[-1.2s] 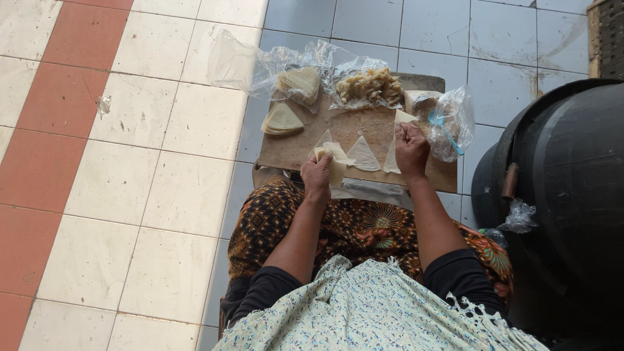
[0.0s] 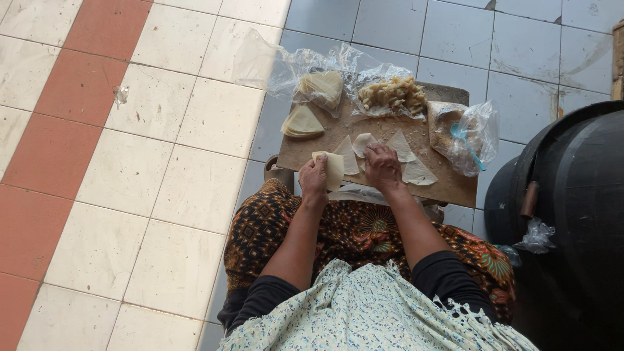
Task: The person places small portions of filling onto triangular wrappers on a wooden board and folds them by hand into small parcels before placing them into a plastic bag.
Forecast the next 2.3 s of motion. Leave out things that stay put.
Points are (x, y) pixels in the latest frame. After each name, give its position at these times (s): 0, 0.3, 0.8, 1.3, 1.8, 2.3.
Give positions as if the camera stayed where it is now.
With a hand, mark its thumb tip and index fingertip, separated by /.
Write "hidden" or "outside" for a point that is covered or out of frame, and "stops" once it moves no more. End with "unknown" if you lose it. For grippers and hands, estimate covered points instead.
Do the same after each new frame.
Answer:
stack of triangular wrappers: (331, 169) (332, 168) (339, 173) (329, 168) (300, 165) (307, 127)
single triangular wrapper: hidden hidden hidden (350, 159) (326, 154) (322, 162)
left hand: (322, 152)/(329, 156) (320, 151)/(330, 155) (327, 157)/(340, 162) (322, 160)/(327, 157) (290, 159)/(293, 155) (297, 121)/(295, 114)
right hand: (368, 155)/(366, 148) (355, 157)/(357, 147) (342, 168)/(339, 165) (364, 152)/(361, 152) (327, 168)/(325, 161) (380, 144)/(377, 138)

